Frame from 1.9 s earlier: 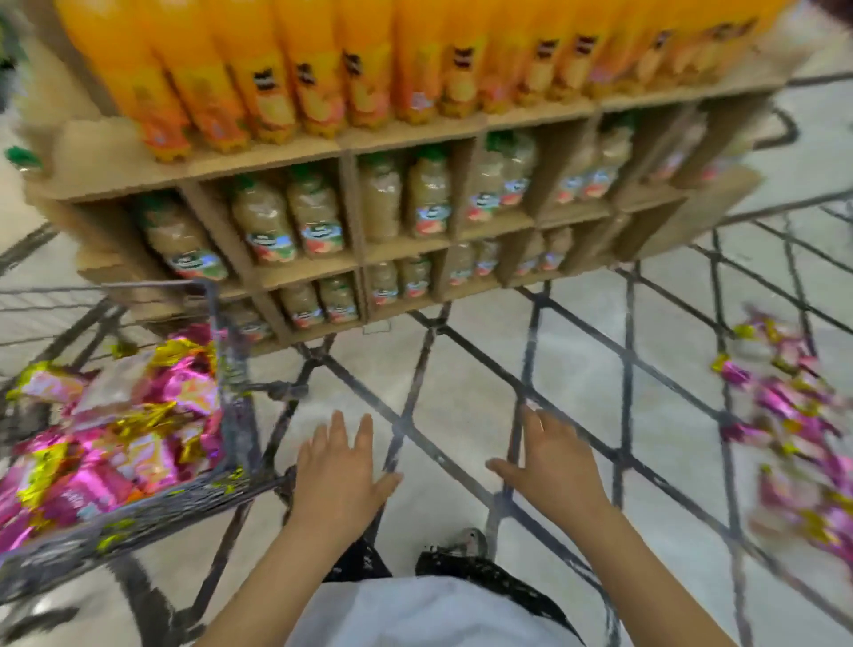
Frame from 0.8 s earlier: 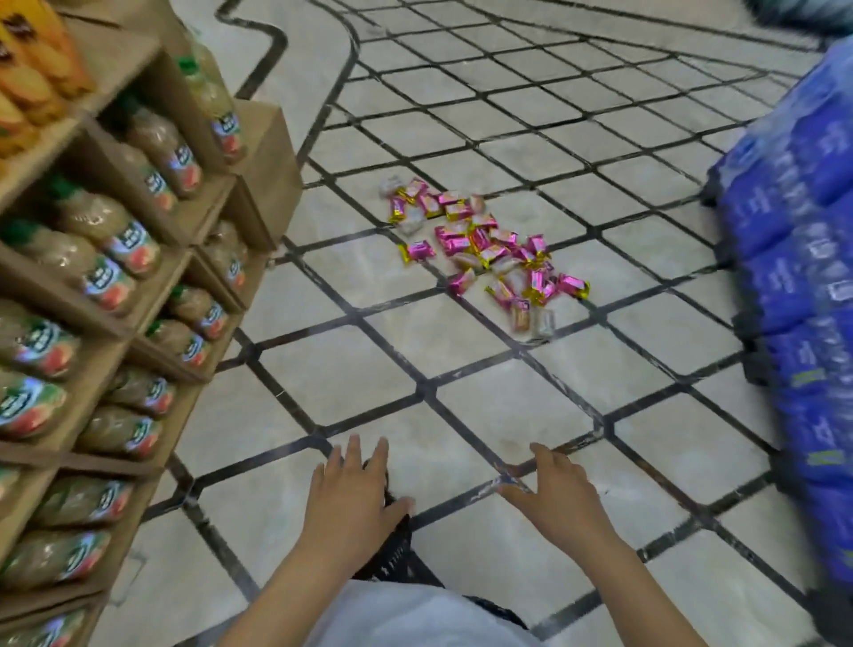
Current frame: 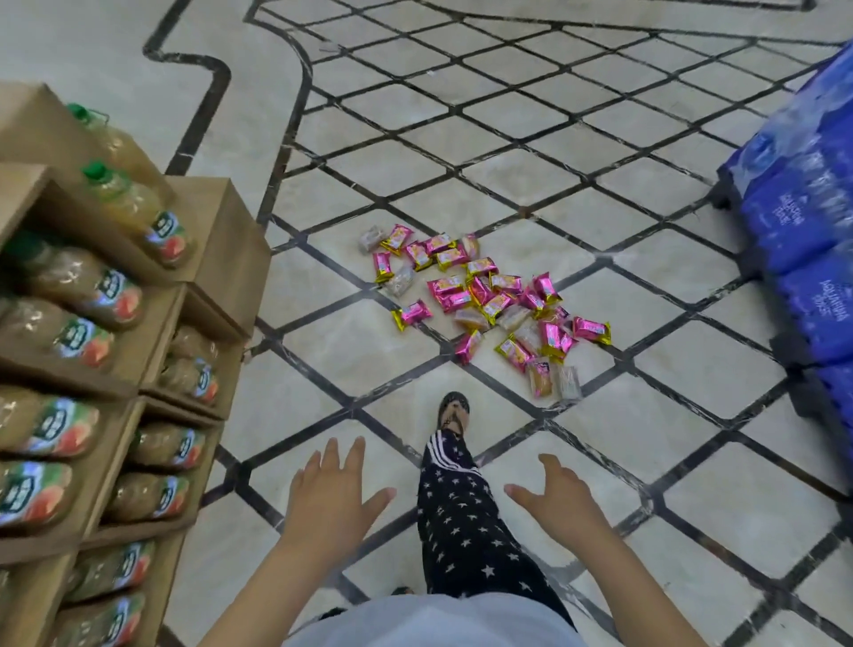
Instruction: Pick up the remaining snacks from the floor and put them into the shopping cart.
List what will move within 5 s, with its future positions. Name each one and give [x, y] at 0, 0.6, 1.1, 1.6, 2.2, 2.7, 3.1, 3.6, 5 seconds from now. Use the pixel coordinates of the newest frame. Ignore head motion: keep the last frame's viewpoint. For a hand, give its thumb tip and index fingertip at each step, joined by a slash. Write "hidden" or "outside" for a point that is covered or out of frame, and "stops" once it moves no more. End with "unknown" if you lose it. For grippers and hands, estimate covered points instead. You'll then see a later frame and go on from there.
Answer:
pink and gold snack packet: [411, 313] [411, 313] [411, 313] [415, 313] [397, 260] [381, 165] [377, 168] [332, 320] outside
pink and gold snack packet: [468, 344] [468, 344] [468, 344] [466, 346] [445, 278] [434, 175] [444, 161] [387, 239] outside
left hand: [393, 481]/[358, 428] [409, 256]/[389, 246] [410, 299]/[394, 295] [421, 315]/[408, 308] [404, 256]/[386, 257] [389, 150]/[376, 166] [383, 141]/[374, 169] [320, 295]/[323, 330] outside
right hand: [504, 481]/[540, 453] [491, 281]/[514, 291] [459, 324]/[478, 335] [462, 339]/[466, 350] [439, 271]/[448, 279] [426, 148]/[442, 186] [433, 130]/[438, 175] [366, 213]/[388, 247] outside

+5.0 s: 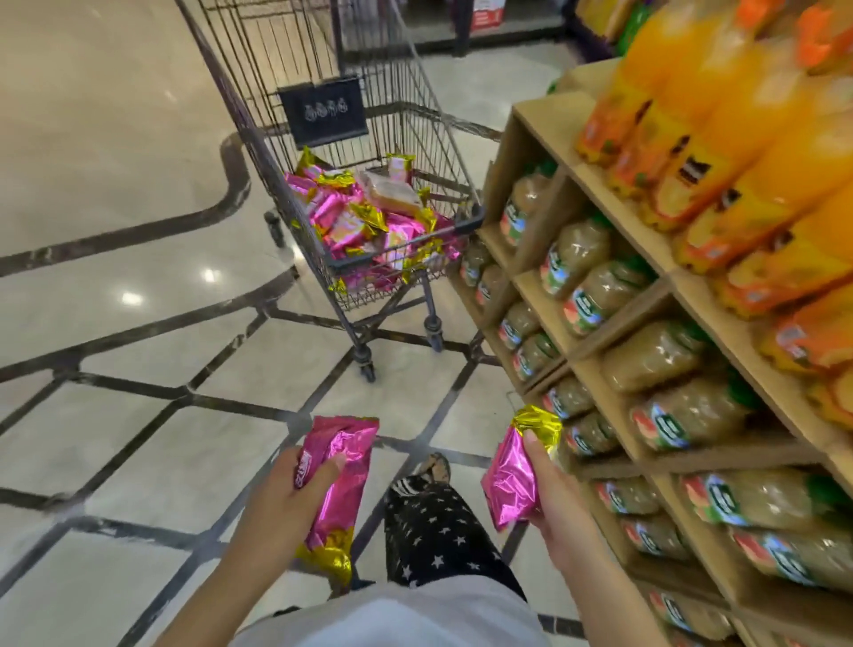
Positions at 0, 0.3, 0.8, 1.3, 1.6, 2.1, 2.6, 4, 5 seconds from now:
pink and gold snack packet: [333, 491] [370, 312] [331, 167] [318, 92] [308, 112] hidden hidden hidden hidden
pink and gold snack packet: [520, 467] [495, 297] [430, 188] [359, 179] [324, 190] hidden hidden hidden hidden
left hand: [342, 454]/[335, 462] [374, 278]/[362, 297] [337, 122]/[332, 153] [329, 66]/[320, 83] [341, 73]/[342, 80] [263, 296]/[322, 273] [82, 514]/[186, 519] outside unknown
right hand: [519, 432]/[510, 451] [488, 266]/[487, 303] [433, 173]/[427, 203] [372, 165]/[360, 199] [373, 165]/[368, 206] [251, 360]/[286, 427] [17, 606]/outside outside unknown

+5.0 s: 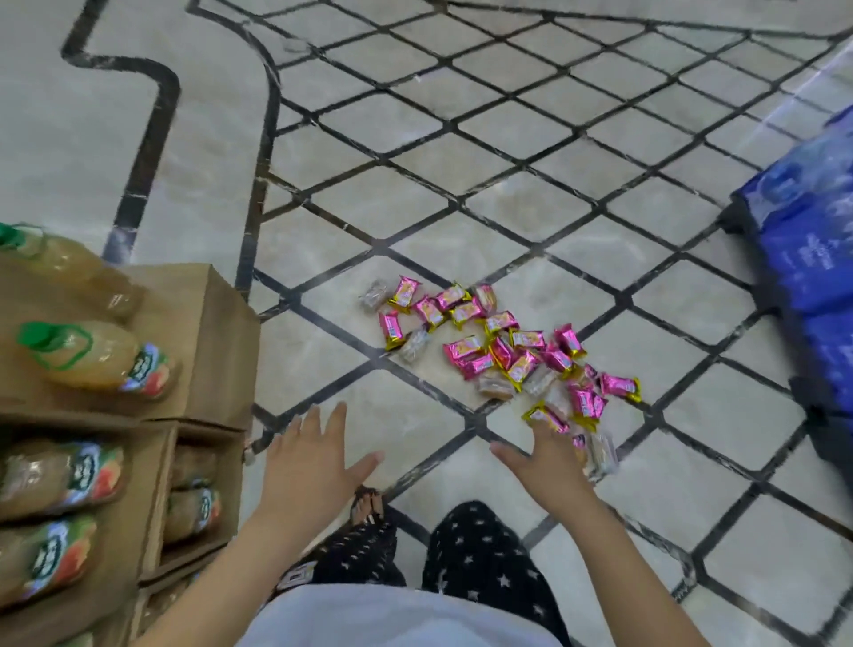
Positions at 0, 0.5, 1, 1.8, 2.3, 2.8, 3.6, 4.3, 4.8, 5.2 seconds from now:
pink and gold snack packet: [391, 327] [391, 327] [391, 327] [391, 324] [413, 240] [515, 151] [495, 288] outside outside outside
pink and gold snack packet: [464, 348] [464, 348] [464, 348] [458, 342] [482, 249] [576, 188] [527, 393] outside outside outside
left hand: [382, 446]/[335, 401] [437, 295]/[400, 290] [407, 300]/[388, 300] [408, 307]/[387, 318] [437, 206]/[412, 227] [555, 85]/[532, 106] [569, 234]/[551, 250] outside outside outside
right hand: [491, 441]/[528, 417] [523, 317]/[541, 335] [467, 312]/[477, 335] [454, 335]/[458, 340] [479, 233]/[485, 245] [580, 159]/[580, 169] [549, 356]/[549, 362] outside outside outside

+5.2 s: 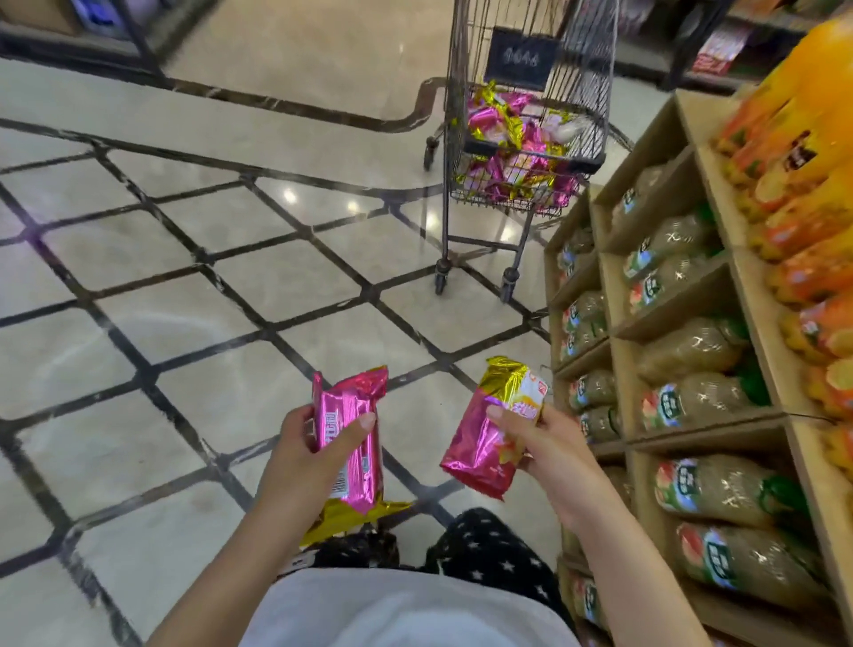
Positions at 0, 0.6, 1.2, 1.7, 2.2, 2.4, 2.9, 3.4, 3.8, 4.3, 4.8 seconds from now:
pink and gold snack packet: [348, 451] [423, 283] [472, 179] [506, 106] [478, 115] [478, 115] hidden hidden hidden hidden hidden
pink and gold snack packet: [494, 426] [571, 267] [574, 166] [549, 137] [519, 137] [519, 137] hidden hidden hidden hidden hidden
left hand: [364, 409]/[333, 396] [480, 174]/[453, 181] [532, 50]/[508, 62] outside [547, 44]/[556, 37] [522, 82]/[544, 82] [377, 211]/[433, 226] [254, 318]/[300, 365] [178, 544]/[208, 630] outside outside
right hand: [487, 413]/[487, 409] [581, 194]/[576, 205] [580, 85]/[584, 92] [549, 41]/[558, 60] [557, 72]/[587, 118] [522, 122]/[550, 170] [330, 257]/[325, 319] [181, 339]/[132, 401] [96, 526]/[39, 586] outside outside

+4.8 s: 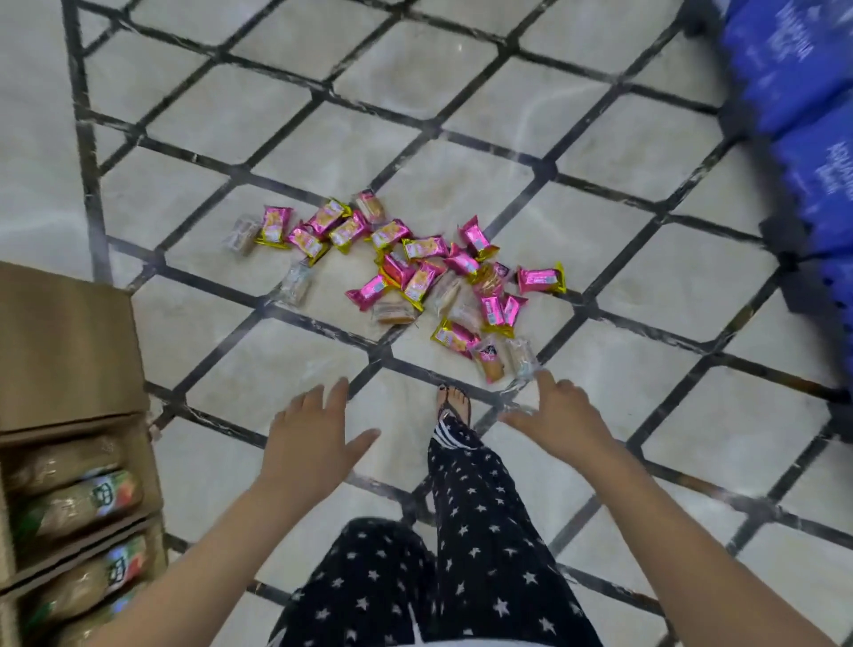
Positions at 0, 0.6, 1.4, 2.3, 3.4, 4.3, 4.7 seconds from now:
bread roll in clear wrapper: [393, 311] [393, 311] [400, 311] [531, 321] outside outside outside
cream bun in clear wrapper with pink label: [489, 359] [489, 359] [484, 361] [620, 412] outside outside outside
left hand: [378, 422]/[343, 370] [399, 326]/[380, 301] [402, 320]/[388, 305] [571, 320]/[524, 294] outside outside outside
right hand: [499, 412]/[533, 375] [478, 363]/[506, 356] [471, 366]/[493, 370] [631, 384]/[627, 403] outside outside outside

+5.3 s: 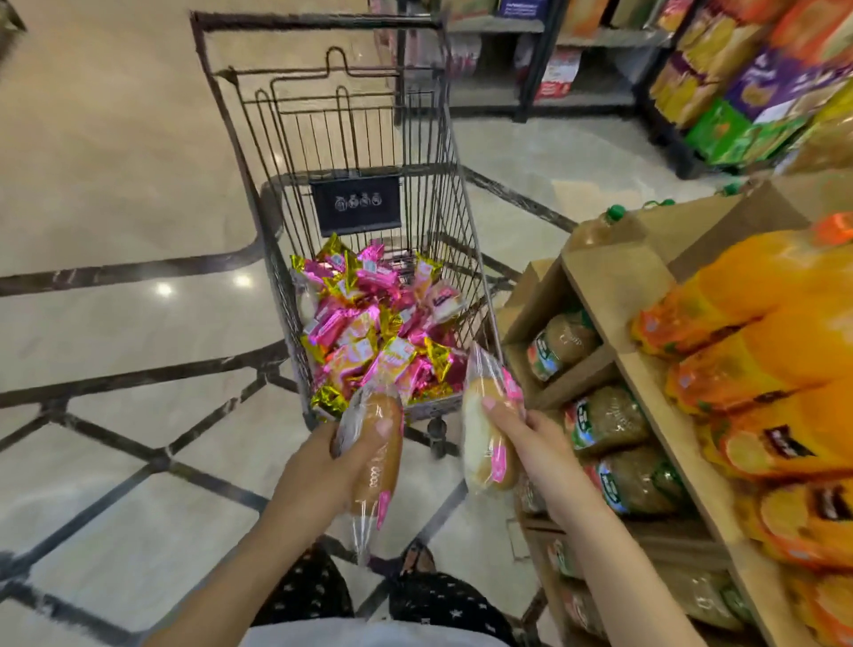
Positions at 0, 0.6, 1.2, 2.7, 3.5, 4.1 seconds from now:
bread roll in clear wrapper: [373, 456] [335, 291] [367, 262] hidden hidden hidden
cream bun in clear wrapper with pink label: [490, 424] [431, 333] [396, 313] hidden hidden hidden
left hand: [386, 424]/[370, 433] [356, 256]/[341, 287] [381, 248]/[366, 235] outside outside unknown
right hand: [482, 401]/[486, 415] [430, 310]/[433, 337] [420, 298]/[417, 337] outside unknown

